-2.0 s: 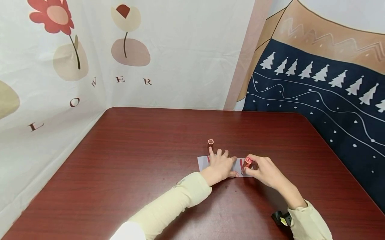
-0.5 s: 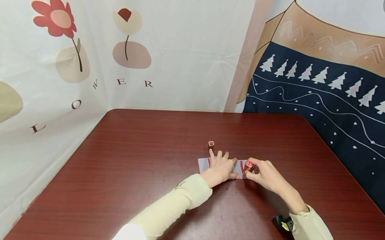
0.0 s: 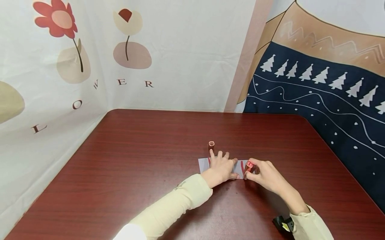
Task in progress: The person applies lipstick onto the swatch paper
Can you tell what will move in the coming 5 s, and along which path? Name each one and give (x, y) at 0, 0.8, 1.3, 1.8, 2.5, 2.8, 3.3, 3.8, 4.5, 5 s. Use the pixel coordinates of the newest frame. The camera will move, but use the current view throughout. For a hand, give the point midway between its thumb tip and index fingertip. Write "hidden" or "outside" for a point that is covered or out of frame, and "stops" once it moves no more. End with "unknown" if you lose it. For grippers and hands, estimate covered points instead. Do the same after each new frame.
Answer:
rose-gold lipstick tube: (248, 167) (257, 165) (250, 146) (241, 149) (237, 150) (234, 154) (234, 153) (232, 154) (235, 158) (238, 155)
left hand: (233, 169) (233, 168) (247, 152) (239, 141) (235, 143) (234, 146) (232, 147) (229, 148) (233, 150) (216, 140)
right hand: (243, 173) (250, 164) (249, 149) (236, 150) (237, 155) (233, 161) (232, 162) (230, 162) (232, 163) (236, 161)

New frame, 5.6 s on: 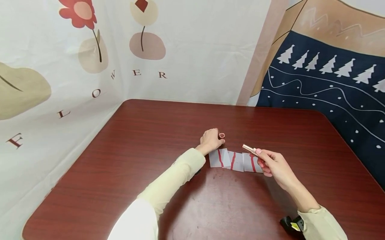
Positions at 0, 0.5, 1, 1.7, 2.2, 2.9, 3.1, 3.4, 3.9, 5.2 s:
rose-gold lipstick tube: (253, 151) (256, 146) (245, 147) (242, 151) (232, 138) stops
rose-gold lipstick cap: (221, 137) (222, 133) (228, 146) (232, 146) (230, 130) (234, 134) stops
white paper square with red swatch: (219, 159) (219, 159) (219, 159) (219, 159) (219, 159) (219, 159) (219, 159) (219, 159) (219, 158) (211, 158)
left hand: (216, 139) (216, 138) (223, 151) (229, 151) (227, 132) (231, 137) (231, 136) (215, 144) (209, 156) (201, 155)
right hand: (252, 157) (254, 151) (246, 149) (237, 153) (240, 154) (241, 163) (242, 163) (242, 164) (243, 170) (246, 171)

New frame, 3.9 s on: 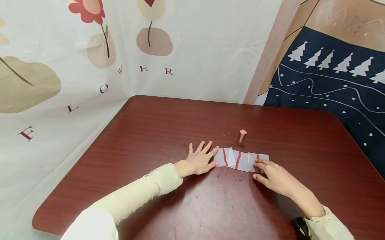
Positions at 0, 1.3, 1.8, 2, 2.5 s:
white paper square with red swatch: (224, 157) (216, 157) stops
left hand: (214, 155) (206, 154) (204, 144) (202, 142) unknown
right hand: (249, 170) (252, 172) (252, 166) (252, 162) (263, 160)

